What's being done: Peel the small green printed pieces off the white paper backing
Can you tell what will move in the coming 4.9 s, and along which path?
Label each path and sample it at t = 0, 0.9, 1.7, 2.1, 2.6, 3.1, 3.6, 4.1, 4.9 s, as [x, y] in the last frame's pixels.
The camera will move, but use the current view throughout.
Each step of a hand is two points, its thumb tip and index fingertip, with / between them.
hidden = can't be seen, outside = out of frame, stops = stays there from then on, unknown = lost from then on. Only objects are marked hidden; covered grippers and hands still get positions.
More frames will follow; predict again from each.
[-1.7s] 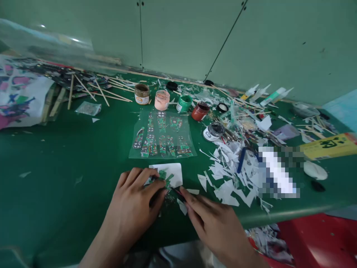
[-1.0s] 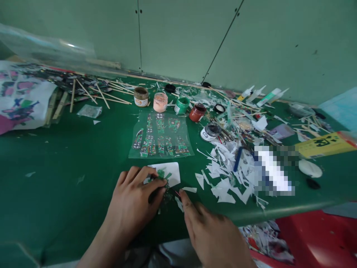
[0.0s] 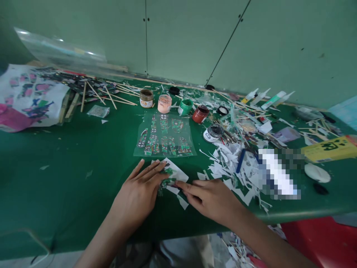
white paper with green printed pieces: [172, 174] [172, 173] [168, 171] [165, 169] [165, 169] [165, 169] [165, 169] [170, 170] [170, 171]
pink craft knife: [178, 187] [178, 187] [181, 195] [184, 189] [182, 187] [182, 187] [181, 186] [181, 185] [176, 186]
right hand: [187, 189]/[173, 182] [193, 192]/[178, 183] [183, 199]/[178, 189] [190, 192]/[177, 177] [189, 190]/[175, 175] [190, 192]/[175, 176] [198, 192]/[176, 175] [193, 188]/[177, 178] [193, 191]/[172, 180]

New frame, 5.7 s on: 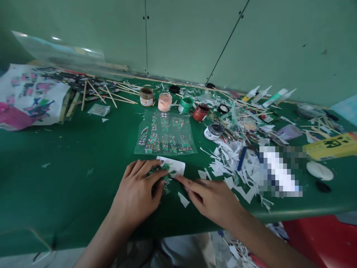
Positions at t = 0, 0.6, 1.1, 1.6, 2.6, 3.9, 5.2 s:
pink craft knife: [183, 185] [182, 185] [183, 181] [177, 185] [177, 184] [197, 191] [181, 181]
left hand: [160, 178]/[169, 171] [160, 177]/[168, 171] [154, 178]/[169, 175] [154, 178]/[170, 174] [154, 178]/[170, 174] [154, 173]/[162, 168] [158, 177]/[168, 171]
right hand: [189, 187]/[175, 176] [193, 189]/[176, 176] [198, 188]/[181, 177] [189, 189]/[172, 180] [190, 188]/[173, 180] [212, 200]/[193, 185] [188, 185]/[174, 171]

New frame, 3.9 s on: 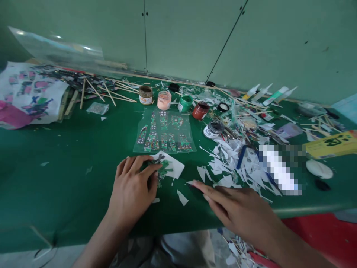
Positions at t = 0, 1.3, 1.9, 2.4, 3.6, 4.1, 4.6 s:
pink craft knife: [196, 190] [180, 180] [181, 181] [179, 179] [176, 183] stops
left hand: [153, 171]/[161, 166] [157, 175]/[167, 170] [154, 176]/[166, 170] [155, 175]/[166, 171] [151, 176]/[165, 177] stops
right hand: [210, 199]/[192, 184] [187, 184]/[173, 170] [189, 185]/[174, 172] [191, 188]/[176, 173] [186, 188]/[172, 177] [186, 190]/[171, 177] [190, 195]/[175, 179]

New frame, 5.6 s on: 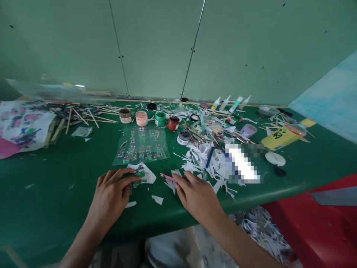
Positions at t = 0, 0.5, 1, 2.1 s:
right hand: [178, 185]/[170, 176] [263, 168]/[252, 164] [256, 168]/[247, 162] [253, 170]/[252, 166]

